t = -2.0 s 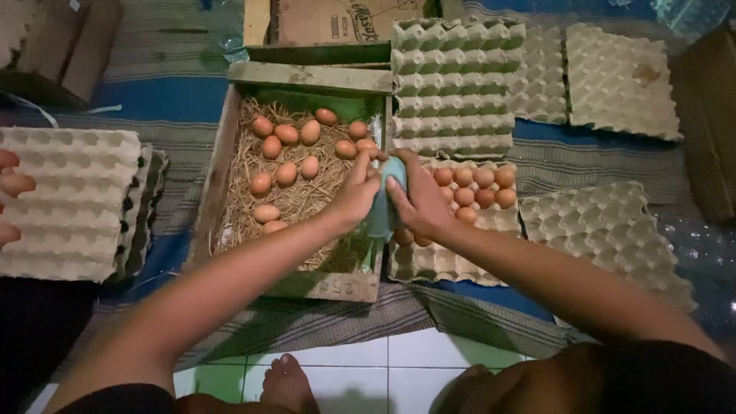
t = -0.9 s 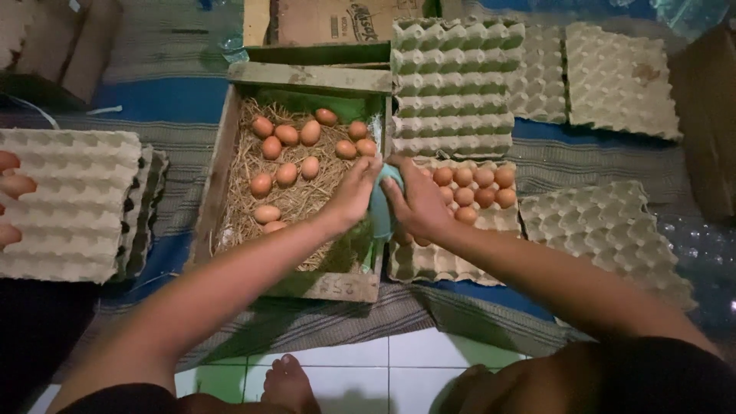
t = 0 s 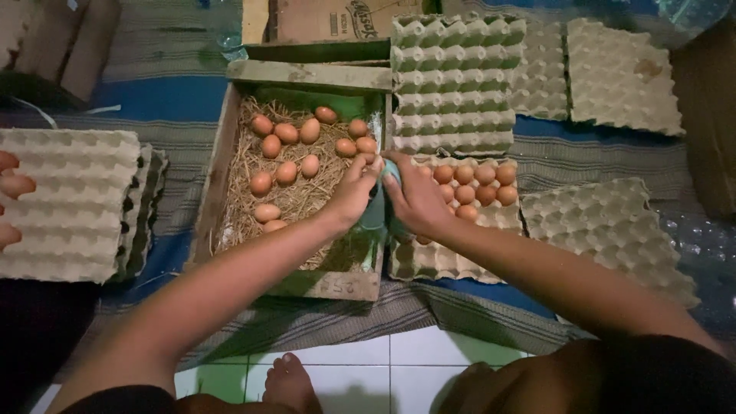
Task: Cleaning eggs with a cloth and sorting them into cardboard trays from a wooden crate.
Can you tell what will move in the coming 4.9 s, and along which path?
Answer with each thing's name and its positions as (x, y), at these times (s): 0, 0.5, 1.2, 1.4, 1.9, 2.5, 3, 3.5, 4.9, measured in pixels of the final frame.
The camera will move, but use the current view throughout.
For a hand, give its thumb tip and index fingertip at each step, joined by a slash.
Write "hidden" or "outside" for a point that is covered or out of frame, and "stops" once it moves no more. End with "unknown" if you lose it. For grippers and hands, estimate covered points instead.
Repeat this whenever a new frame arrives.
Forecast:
brown egg: (377, 168) (371, 170) (372, 166) (372, 168) (368, 168) (367, 162) (368, 161) (365, 159) (370, 173)
left hand: (377, 157)/(386, 167) (365, 153)/(375, 156) (376, 153)/(384, 162) (367, 150)/(374, 172) (366, 143)/(384, 153) (370, 143)/(372, 151) (370, 149)/(369, 160) (366, 148)/(374, 145) (361, 149)/(370, 182)
right hand: (386, 178)/(383, 155) (375, 191)/(378, 154) (378, 180)/(379, 146) (384, 177)/(377, 150) (379, 183)/(375, 151) (374, 183)/(375, 147) (378, 177)/(377, 144) (368, 183)/(376, 145) (374, 179)/(371, 158)

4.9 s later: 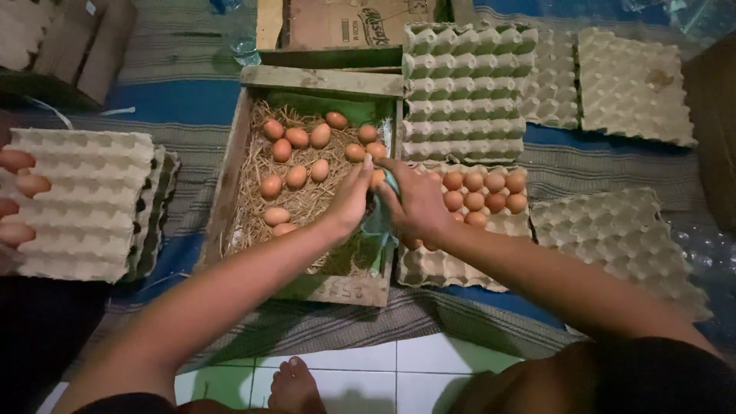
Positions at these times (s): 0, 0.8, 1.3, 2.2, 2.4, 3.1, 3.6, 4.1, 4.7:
teal cloth: (383, 204) (385, 203) (383, 208) (386, 209) (387, 208) (377, 183) (380, 197) (380, 204) (377, 206)
left hand: (369, 154)/(377, 187) (369, 156)/(374, 179) (371, 157)/(374, 171) (362, 151)/(368, 163) (385, 159)/(376, 156) (385, 158)/(381, 161) (382, 166)/(380, 167) (385, 172)/(390, 174) (387, 178)/(386, 173)
right hand: (381, 184)/(378, 163) (383, 184)/(380, 158) (387, 184)/(381, 156) (386, 184)/(380, 155) (388, 169)/(382, 142) (383, 169)/(379, 138) (379, 180)/(379, 140) (373, 192)/(374, 143) (385, 196)/(377, 147)

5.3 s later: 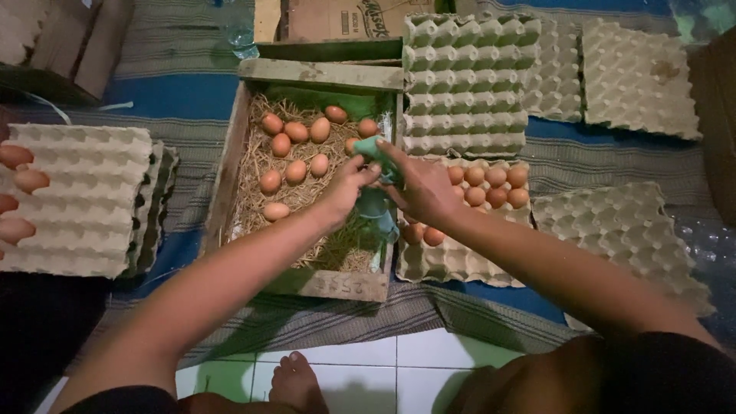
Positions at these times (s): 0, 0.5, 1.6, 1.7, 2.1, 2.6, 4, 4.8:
teal cloth: (375, 184) (382, 174) (394, 167) (395, 167) (396, 160) stops
brown egg: (373, 171) (365, 161) (363, 143) (369, 145) (416, 148) (458, 170) (493, 209) (493, 210)
left hand: (381, 165)/(382, 161) (368, 151)/(370, 159) (352, 132)/(354, 135) (360, 137)/(360, 135) (414, 135)/(408, 135) (450, 156)/(452, 161) (463, 240)/(457, 228) (448, 178)/(447, 170)
right hand: (387, 188)/(384, 142) (391, 166)/(382, 144) (415, 163)/(423, 151) (420, 153)/(419, 138) (419, 164)/(417, 124) (466, 181)/(460, 156) (507, 219)/(500, 215) (487, 161)/(489, 148)

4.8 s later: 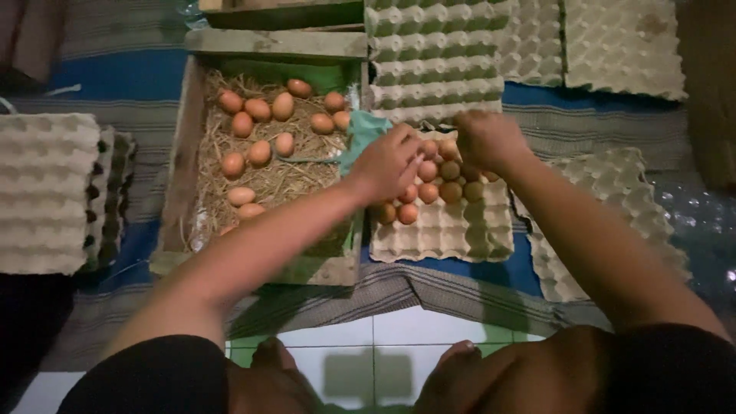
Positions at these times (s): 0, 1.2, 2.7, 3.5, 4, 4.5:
teal cloth: (363, 136) (363, 136) (363, 136) (363, 136) (363, 136) (358, 150)
brown egg: (251, 212) (251, 212) (240, 192) (266, 186) (299, 175) (307, 162)
left hand: (420, 161)/(420, 152) (272, 159)/(272, 147) (243, 204)/(239, 205) (279, 201)/(279, 186) (320, 184)/(310, 181) (322, 177)/(318, 168)
right hand: (464, 140)/(466, 127) (319, 143)/(313, 126) (268, 215)/(250, 209) (275, 199)/(269, 170) (331, 188)/(312, 158) (378, 158)/(380, 133)

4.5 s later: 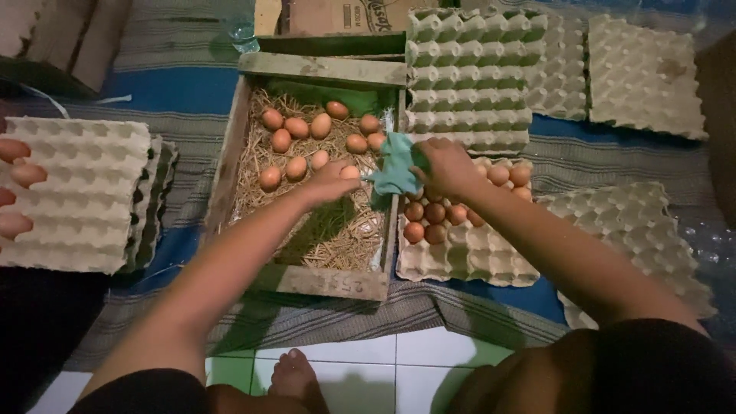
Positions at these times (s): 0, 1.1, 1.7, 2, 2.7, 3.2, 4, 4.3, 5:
teal cloth: (397, 164) (387, 168) (372, 166) (372, 149) (389, 179) (390, 181) (390, 181) (388, 159) (389, 149)
brown egg: (348, 174) (331, 134) (357, 138) (353, 140) (367, 148) hidden hidden hidden hidden
left hand: (361, 189)/(355, 180) (348, 119)/(331, 121) (359, 125)/(365, 142) (359, 126)/(368, 129) (376, 140)/(378, 150) (379, 130)/(388, 128) (395, 140)/(399, 135) (378, 125)/(381, 114) (387, 128)/(392, 122)
right hand: (416, 173)/(418, 149) (390, 122)/(400, 122) (371, 154)/(375, 147) (386, 155)/(362, 136) (383, 167)/(379, 136) (388, 163)/(397, 136) (402, 143)/(396, 134) (389, 156)/(390, 126) (398, 146)/(390, 113)

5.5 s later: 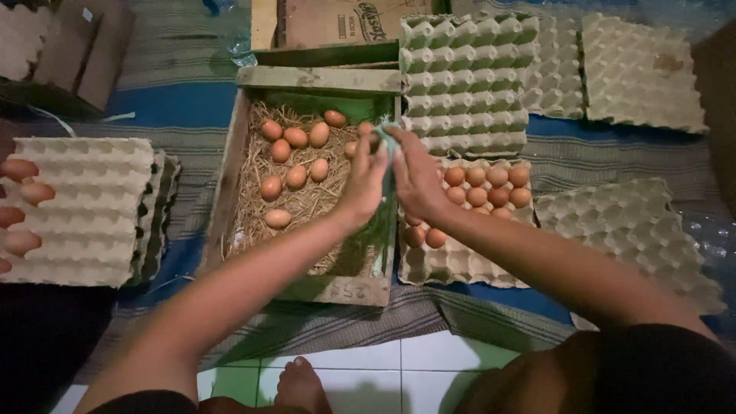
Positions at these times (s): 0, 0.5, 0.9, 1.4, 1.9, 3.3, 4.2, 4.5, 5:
teal cloth: (388, 159) (394, 167) (393, 166) (393, 163) (384, 163) (385, 172) stops
left hand: (394, 138)/(393, 129) (382, 143)/(394, 139) (382, 140)/(391, 143) (384, 137)/(393, 144) (376, 130)/(380, 129) (387, 153)/(392, 145) (371, 139)/(380, 145) (377, 142)/(384, 152) (385, 148)/(391, 145)
right hand: (394, 148)/(384, 125) (406, 153)/(402, 135) (386, 167)/(396, 141) (391, 161)/(394, 138) (385, 173)/(381, 139) (404, 152)/(392, 132) (388, 174)/(389, 144) (382, 172)/(392, 141) (401, 155)/(384, 131)

